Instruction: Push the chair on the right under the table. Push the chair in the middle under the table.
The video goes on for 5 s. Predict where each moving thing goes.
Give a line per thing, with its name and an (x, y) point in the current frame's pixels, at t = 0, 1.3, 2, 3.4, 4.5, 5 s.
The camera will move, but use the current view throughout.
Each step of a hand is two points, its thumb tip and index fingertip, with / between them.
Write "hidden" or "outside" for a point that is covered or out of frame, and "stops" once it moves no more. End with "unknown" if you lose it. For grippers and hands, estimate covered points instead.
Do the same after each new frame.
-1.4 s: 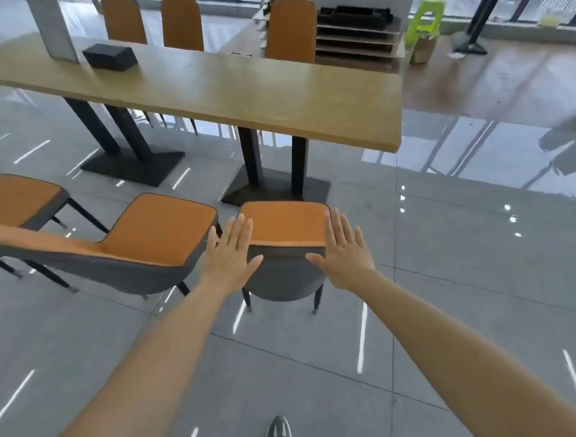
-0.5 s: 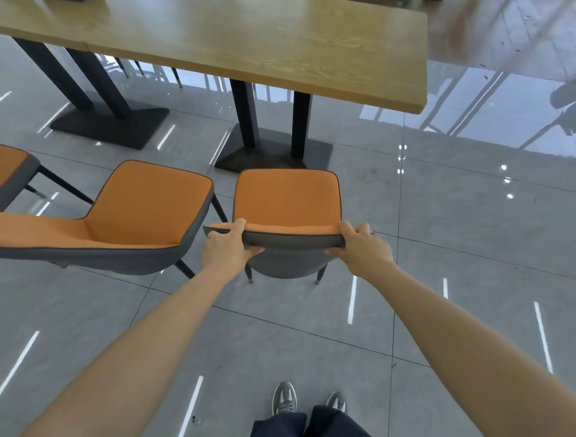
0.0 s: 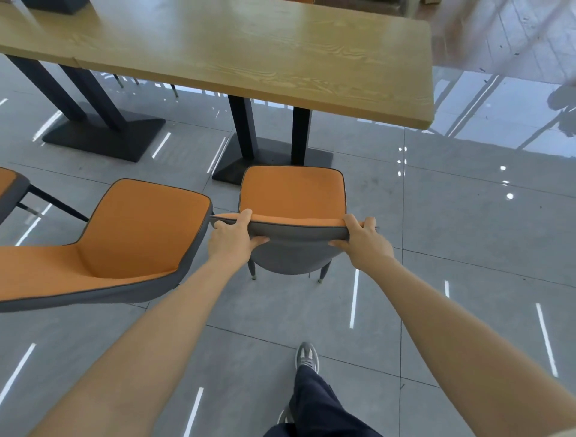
orange and gray chair: (292, 222) (301, 197) stops
orange and gray chair: (121, 252) (121, 252) (121, 252) (135, 226) (172, 167) (185, 164)
left hand: (266, 234)/(247, 212) (200, 172)/(201, 144) outside outside (53, 130)/(64, 123) outside
right hand: (331, 237)/(347, 223) (268, 189)/(298, 166) (0, 274)/(41, 231) (39, 247)/(44, 236) (104, 147)/(111, 134) (14, 168)/(38, 132)

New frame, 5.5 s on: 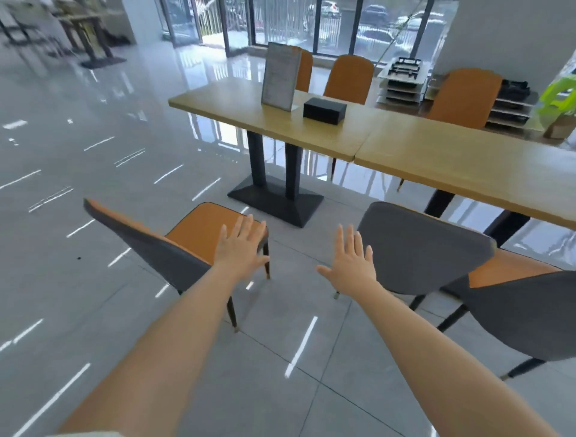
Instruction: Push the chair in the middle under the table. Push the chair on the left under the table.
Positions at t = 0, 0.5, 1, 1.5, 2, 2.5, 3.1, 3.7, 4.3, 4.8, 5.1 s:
orange and gray chair: (184, 248) (184, 248) (184, 248) (200, 249) (199, 241) (212, 211) (217, 180) (216, 163) (206, 154) (198, 135) (198, 135)
left hand: (271, 252)/(264, 216) (100, 255)/(102, 215) (90, 235)/(102, 202) (105, 223)/(123, 215) (115, 209)/(133, 204) (150, 179)/(166, 177) (172, 149)/(186, 148) (175, 134)/(187, 134) (156, 124)/(165, 117) (115, 93)/(121, 86) (110, 79)/(116, 73)
right hand: (319, 261)/(341, 223) (139, 259)/(170, 219) (113, 245)/(137, 212) (133, 245)/(147, 229) (148, 228)/(152, 217) (184, 192)/(184, 185) (202, 158)/(202, 153) (199, 145)/(200, 140) (165, 126)/(179, 121) (127, 95)/(139, 90) (122, 81)/(134, 78)

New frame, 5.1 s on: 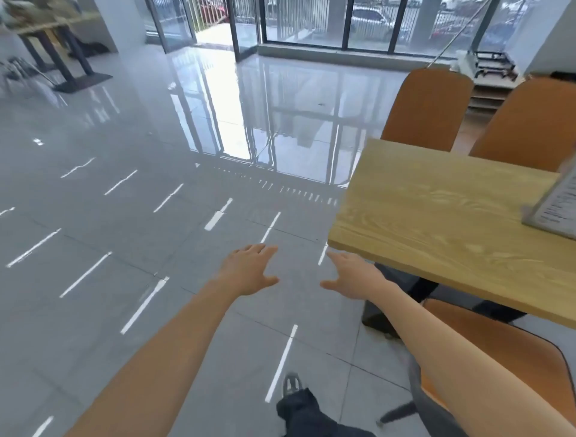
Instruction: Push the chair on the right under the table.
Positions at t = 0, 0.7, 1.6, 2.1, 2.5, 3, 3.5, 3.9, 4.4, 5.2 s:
orange and gray chair: (427, 110) (427, 110) (427, 110) (427, 110) (427, 110) (427, 110) (424, 115) (419, 129) (417, 133) (416, 153)
left hand: (280, 274)/(277, 241) (260, 134)/(262, 121) (320, 61)/(327, 54) (369, 44)/(378, 39) (414, 42)/(428, 39) (453, 59)/(467, 60) (454, 73)/(454, 77) (447, 83)/(444, 87) (450, 81)/(445, 84) (455, 93)/(449, 97)
right hand: (318, 280)/(325, 248) (279, 137)/(287, 127) (328, 67)/(338, 64) (374, 49)/(386, 47) (415, 46)/(429, 46) (447, 59)/(458, 64) (438, 67)/(436, 75) (420, 80)/(421, 84) (419, 79)/(422, 83) (422, 88)/(425, 93)

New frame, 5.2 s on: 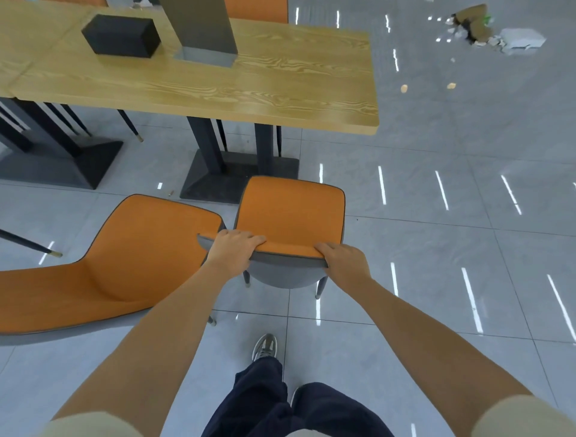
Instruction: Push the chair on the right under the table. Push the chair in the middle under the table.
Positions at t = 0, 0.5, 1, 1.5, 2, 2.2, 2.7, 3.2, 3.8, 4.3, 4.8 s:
orange and gray chair: (288, 236) (288, 215) (291, 210) (295, 210) (318, 206) stops
orange and gray chair: (126, 270) (126, 270) (126, 270) (126, 270) (126, 270) (126, 270) (121, 265) (129, 264) (153, 230) (175, 202) (175, 193)
left hand: (248, 251)/(264, 232) (252, 216)/(264, 194) (272, 205)/(281, 186) (256, 201)/(257, 179) (120, 234)/(127, 205) (13, 277)/(27, 241) outside outside (17, 243)/(42, 221) (69, 199)/(88, 178) (64, 188)/(74, 170)
right hand: (327, 258)/(316, 246) (319, 215)/(309, 203) (332, 210)/(330, 197) (310, 208)/(315, 199) (156, 248)/(188, 215) (49, 295)/(96, 254) outside (5, 311)/(10, 294) (76, 245)/(74, 229) (124, 194)/(118, 181) (122, 187)/(119, 174)

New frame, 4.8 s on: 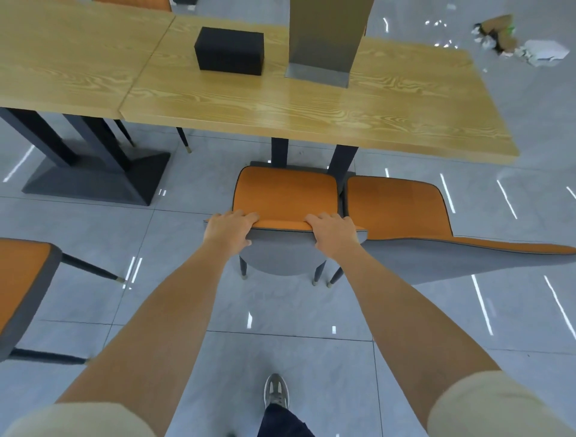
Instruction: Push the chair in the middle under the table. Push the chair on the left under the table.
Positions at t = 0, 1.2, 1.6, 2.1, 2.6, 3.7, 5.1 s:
orange and gray chair: (285, 221) (271, 220) stops
orange and gray chair: (23, 288) (23, 288) (23, 288) outside (9, 302) (17, 227) (15, 184)
left hand: (250, 239)/(253, 216) outside outside outside outside outside outside
right hand: (317, 236)/(306, 221) outside outside outside outside outside outside

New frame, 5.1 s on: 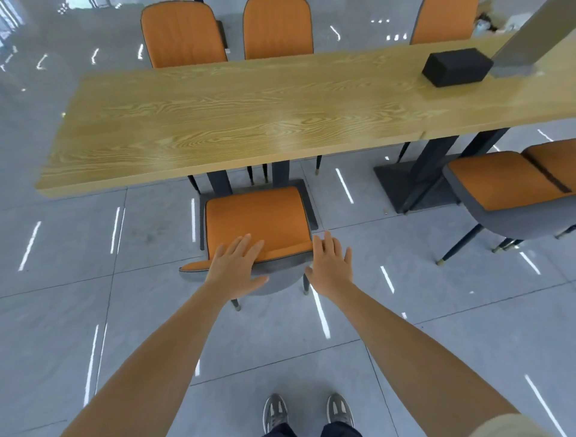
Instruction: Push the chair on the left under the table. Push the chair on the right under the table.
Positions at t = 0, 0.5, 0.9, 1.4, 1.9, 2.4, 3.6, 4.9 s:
orange and gray chair: (508, 196) (508, 196) (508, 196) (508, 196) (536, 192) (541, 194) (513, 208) (528, 173)
left hand: (269, 272)/(262, 236) (423, 255)/(425, 213) outside outside outside outside (557, 223)/(553, 217) (556, 183)/(532, 160)
right hand: (307, 264)/(316, 232) (454, 264)/(488, 222) outside outside outside outside outside (558, 188)/(545, 160)

